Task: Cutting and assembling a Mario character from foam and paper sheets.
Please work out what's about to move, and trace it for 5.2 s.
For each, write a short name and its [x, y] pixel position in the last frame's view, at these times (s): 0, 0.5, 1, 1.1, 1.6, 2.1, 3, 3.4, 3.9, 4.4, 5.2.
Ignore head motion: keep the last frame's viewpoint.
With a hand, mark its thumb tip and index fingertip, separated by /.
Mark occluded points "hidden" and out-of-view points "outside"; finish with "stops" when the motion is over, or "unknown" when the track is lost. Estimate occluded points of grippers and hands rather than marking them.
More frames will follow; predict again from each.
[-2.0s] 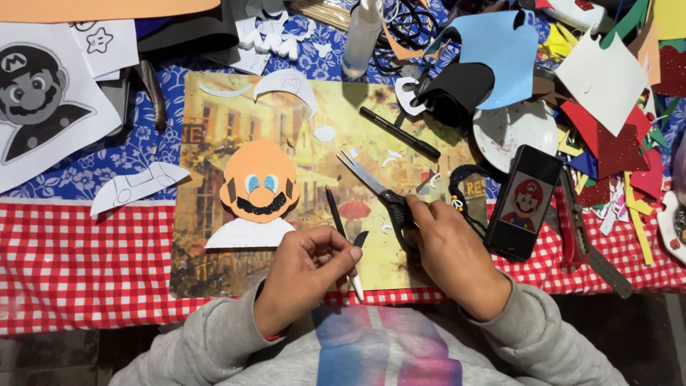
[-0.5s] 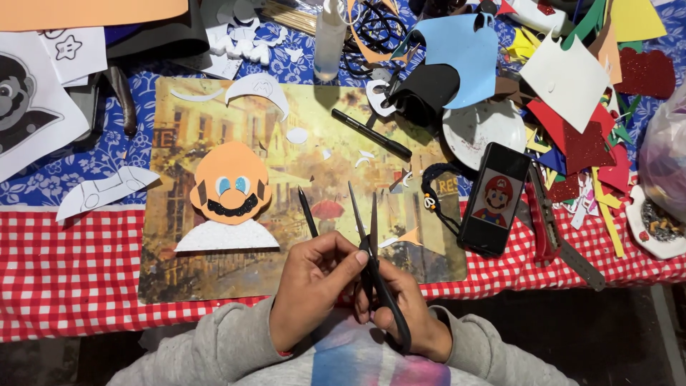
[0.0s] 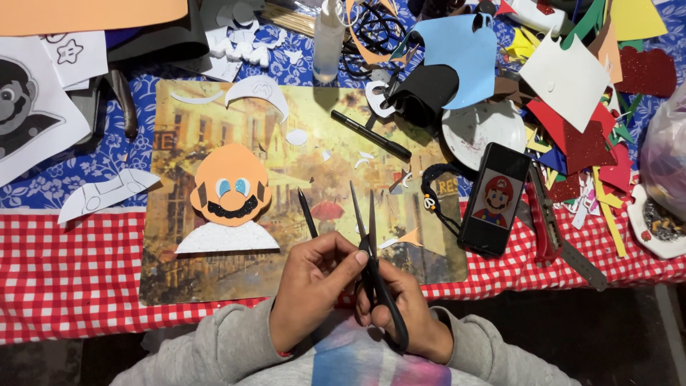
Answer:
small black foam piece: [363, 243] [360, 243] [359, 244] [358, 243] [354, 241] [354, 239] [356, 239] [354, 238] [353, 237] [351, 236] [355, 239]
left hand: [361, 256]/[361, 266] [355, 254]/[355, 259] [352, 253]/[349, 260] [352, 252]/[347, 260] [343, 244]/[341, 250] [341, 241]/[343, 246] [357, 247]/[353, 255] [357, 249]/[353, 253] [353, 247]/[350, 251] [351, 247]/[348, 249] [355, 250]/[354, 250]
right hand: [385, 317]/[350, 272] [385, 317]/[358, 284] [386, 318]/[358, 284] [385, 319]/[358, 286] [383, 319]/[358, 292] [382, 316]/[357, 296] [387, 317]/[359, 292] [382, 314]/[359, 294] [383, 319]/[357, 294] [368, 315]/[357, 294] [370, 315]/[359, 293]

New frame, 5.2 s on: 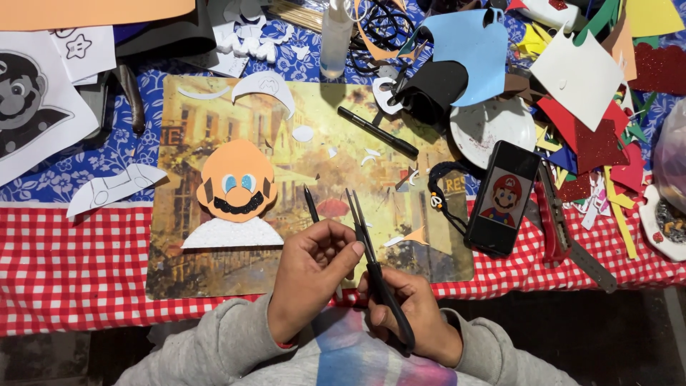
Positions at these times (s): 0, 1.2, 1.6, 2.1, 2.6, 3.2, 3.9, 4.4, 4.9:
black-handled scissors: [373, 266] [378, 274] [380, 275] [380, 273] [378, 274] [378, 273] [380, 274] [378, 275] [427, 239]
small black foam piece: [359, 237] [357, 244] [358, 245] [360, 242] [358, 246] [358, 245] [360, 247] [359, 246] [364, 257]
left hand: [359, 248]/[357, 248] [355, 254]/[353, 258] [353, 253]/[350, 260] [361, 250]/[357, 254] [358, 254]/[352, 258] [356, 253]/[353, 256] [359, 253]/[356, 257] [358, 253]/[354, 255] [360, 266]/[356, 268]
right hand: [373, 313]/[362, 291] [398, 319]/[368, 299] [398, 321]/[372, 310] [393, 316]/[369, 298] [399, 321]/[367, 301] [402, 317]/[370, 304] [404, 318]/[369, 303] [394, 319]/[368, 303] [397, 272]/[395, 252]

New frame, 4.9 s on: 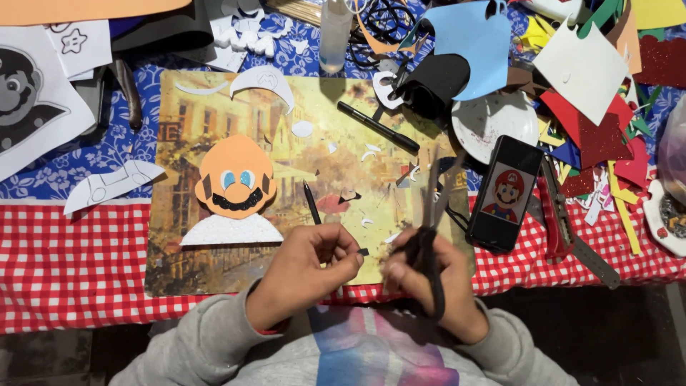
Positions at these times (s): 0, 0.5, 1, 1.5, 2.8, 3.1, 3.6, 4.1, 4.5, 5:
black-handled scissors: [427, 234] [422, 208] [435, 213] [385, 270] [374, 272] [373, 271] [372, 271] [381, 270] [401, 237] [400, 202]
small black foam piece: [363, 252] [374, 248] [375, 244] [362, 241] [358, 240] [358, 241] [356, 242] [351, 244] [347, 242] [344, 236]
left hand: [359, 261]/[355, 263] [366, 267]/[364, 261] [367, 253]/[366, 248] [357, 243]/[357, 244] [352, 242]/[352, 242] [354, 241]/[355, 243] [352, 242]/[352, 244] [346, 244]/[346, 247] [340, 241]/[339, 245] [337, 237]/[338, 239]
right hand: [396, 266]/[395, 247] [382, 252]/[388, 223] [387, 245]/[400, 221] [396, 314]/[364, 281] [382, 316]/[362, 287] [384, 315]/[362, 287] [380, 314]/[364, 289] [380, 308]/[372, 286] [379, 275]/[402, 224] [402, 246]/[428, 219]

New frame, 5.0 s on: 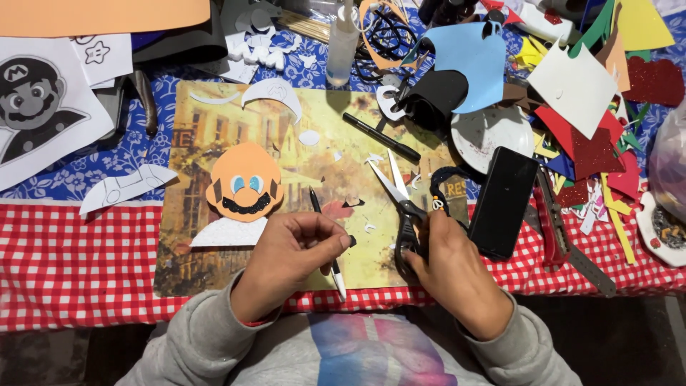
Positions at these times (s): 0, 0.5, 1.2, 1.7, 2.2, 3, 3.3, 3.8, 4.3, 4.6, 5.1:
right hand: [407, 254]/[432, 227] [511, 194]/[571, 213] [485, 195]/[546, 207] [536, 205]/[561, 204] [524, 256]/[503, 224] [543, 245]/[506, 214] [545, 244]/[507, 216] [532, 220]/[512, 181] [557, 202]/[530, 185] [551, 188]/[527, 167] [520, 177]/[523, 172]

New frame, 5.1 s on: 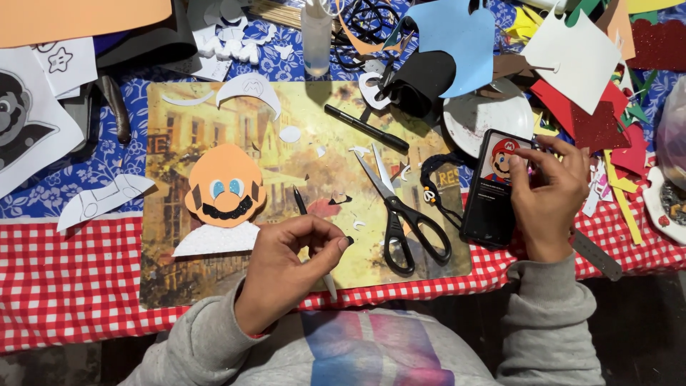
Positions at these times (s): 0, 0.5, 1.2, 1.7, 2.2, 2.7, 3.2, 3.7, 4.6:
black-handled scissors: [392, 203] [392, 203] [392, 203] [392, 203] [392, 203] [382, 199] [381, 203] [366, 260] [349, 273]
small black foam piece: [349, 240] [348, 240] [350, 243] [369, 259] [343, 260] [314, 255] [310, 252] [322, 249] [327, 246]
left hand: [342, 245]/[341, 242] [341, 245]/[340, 242] [343, 248]/[342, 245] [360, 259]/[361, 260] [332, 260]/[336, 263] [307, 257]/[306, 259] [304, 252]/[306, 255] [315, 249]/[318, 252] [318, 247]/[323, 246]
right hand: [515, 161]/[518, 156] [524, 170]/[530, 158] [568, 206]/[584, 201] [399, 266]/[399, 256] [352, 260]/[345, 245] [384, 223]/[390, 208] [392, 235]/[404, 206] [358, 296]/[360, 269] [360, 333]/[346, 281]

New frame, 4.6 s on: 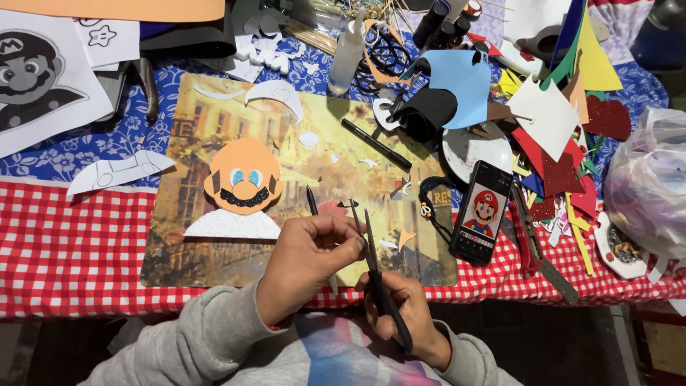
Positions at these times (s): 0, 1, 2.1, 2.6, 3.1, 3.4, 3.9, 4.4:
black-handled scissors: [375, 274] [375, 271] [378, 278] [376, 277] [410, 252] [411, 236] [365, 208] [365, 208]
small black foam piece: [364, 244] [365, 242] [363, 245] [363, 247] [357, 244] [339, 238] [325, 265] [307, 258]
left hand: [357, 244]/[360, 245] [359, 243]/[361, 242] [356, 247]/[355, 251] [357, 248]/[358, 252] [350, 242]/[354, 246] [329, 240]/[334, 240] [317, 263]/[338, 261] [305, 260]/[326, 266]
right hand: [389, 327]/[361, 287] [386, 321]/[359, 282] [390, 324]/[367, 294] [387, 324]/[364, 296] [397, 289]/[396, 257] [399, 261]/[438, 236] [375, 259]/[370, 238] [305, 251]/[308, 246]

